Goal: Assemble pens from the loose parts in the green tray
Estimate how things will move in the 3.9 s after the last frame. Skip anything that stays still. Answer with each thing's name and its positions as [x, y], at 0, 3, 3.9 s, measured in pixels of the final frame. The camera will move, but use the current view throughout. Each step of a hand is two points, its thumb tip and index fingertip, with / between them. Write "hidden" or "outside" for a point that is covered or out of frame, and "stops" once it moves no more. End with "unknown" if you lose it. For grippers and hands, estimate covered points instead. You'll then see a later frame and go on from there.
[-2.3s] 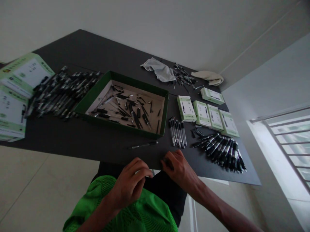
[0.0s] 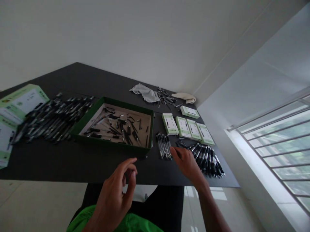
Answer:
right hand: [169, 148]/[172, 160] [131, 138]/[130, 141] [133, 138]/[132, 140]

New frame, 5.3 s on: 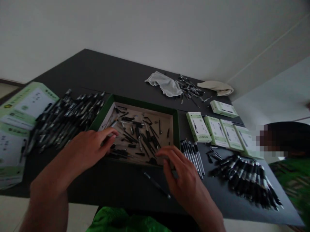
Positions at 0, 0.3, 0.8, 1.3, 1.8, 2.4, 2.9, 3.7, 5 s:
bunch of clear pen barrels with black grips: [189, 155] [189, 155] [189, 155] [189, 155] [189, 155] [189, 155] [189, 155] [187, 155] [149, 190]
left hand: [113, 135]/[117, 134] [119, 141]/[123, 138] [119, 141]/[124, 135] [123, 128]/[126, 127] [123, 126]/[126, 124] [138, 131]/[138, 126] [207, 184]/[206, 175] [189, 188]/[187, 185] [153, 198]/[161, 193]
right hand: [166, 159]/[156, 155] [151, 151]/[154, 149] [158, 143]/[157, 145] [147, 147]/[151, 145] [148, 144]/[148, 145] [152, 138]/[150, 138] [247, 190]/[209, 170] [191, 158]/[191, 157] [174, 216]/[158, 195]

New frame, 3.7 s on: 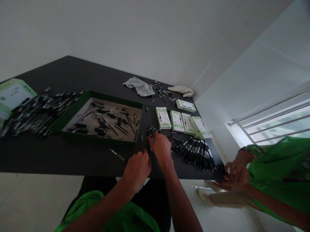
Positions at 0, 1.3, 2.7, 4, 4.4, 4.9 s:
bunch of clear pen barrels with black grips: [152, 139] [107, 147] [94, 156] [94, 147] [98, 149] [105, 151]
thin black ink refill: hidden hidden hidden [119, 127] [118, 130] [156, 137]
clear pen barrel with black grip: hidden hidden hidden [102, 139] [105, 141] [155, 135]
left hand: [146, 156]/[147, 157] [103, 142]/[112, 146] [89, 153]/[99, 151] [94, 144]/[102, 141] [101, 146]/[107, 144] [108, 149]/[114, 151]
right hand: [151, 138]/[153, 138] [114, 149]/[105, 140] [111, 130]/[107, 122] [131, 118]/[128, 123] [130, 118]/[128, 124] [154, 132]/[152, 133]

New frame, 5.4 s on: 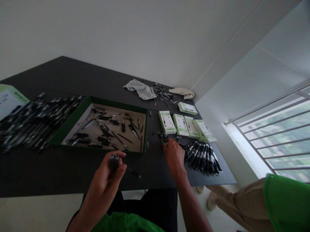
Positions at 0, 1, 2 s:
bunch of clear pen barrels with black grips: [113, 164] [60, 157] [84, 172]
thin black ink refill: hidden [121, 135] [133, 146]
left hand: [122, 162]/[122, 158] [74, 151]/[83, 150] [96, 164]/[110, 150]
right hand: [165, 145]/[165, 144] [125, 135]/[126, 134] [133, 144]/[136, 146]

